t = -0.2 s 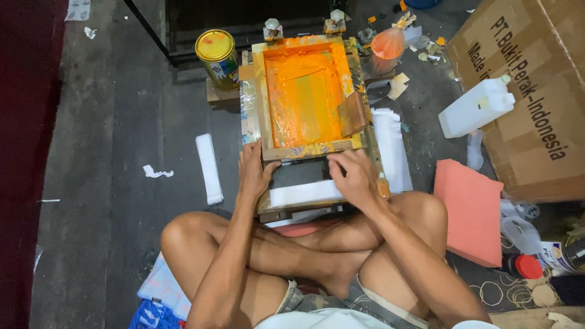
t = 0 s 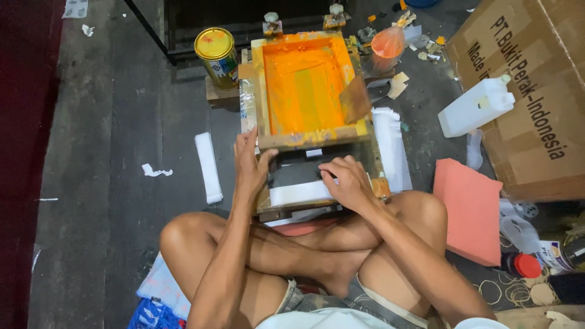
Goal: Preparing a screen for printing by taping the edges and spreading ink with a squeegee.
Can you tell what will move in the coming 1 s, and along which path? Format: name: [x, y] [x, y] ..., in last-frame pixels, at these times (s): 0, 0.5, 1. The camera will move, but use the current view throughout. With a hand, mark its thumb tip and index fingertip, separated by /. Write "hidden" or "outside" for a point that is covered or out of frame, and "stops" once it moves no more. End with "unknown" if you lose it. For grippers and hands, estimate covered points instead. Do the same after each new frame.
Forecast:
wooden printing screen with orange ink: [309, 89] [309, 62] [310, 63]
white fabric strip: hidden [309, 127] [300, 136]
wooden squeegee: [355, 99] [362, 42] [361, 43]
left hand: [279, 152]/[258, 127] [262, 91]/[236, 72] [263, 95]/[237, 71]
right hand: [324, 174]/[320, 172] [323, 176]/[313, 161] [317, 167]/[316, 168]

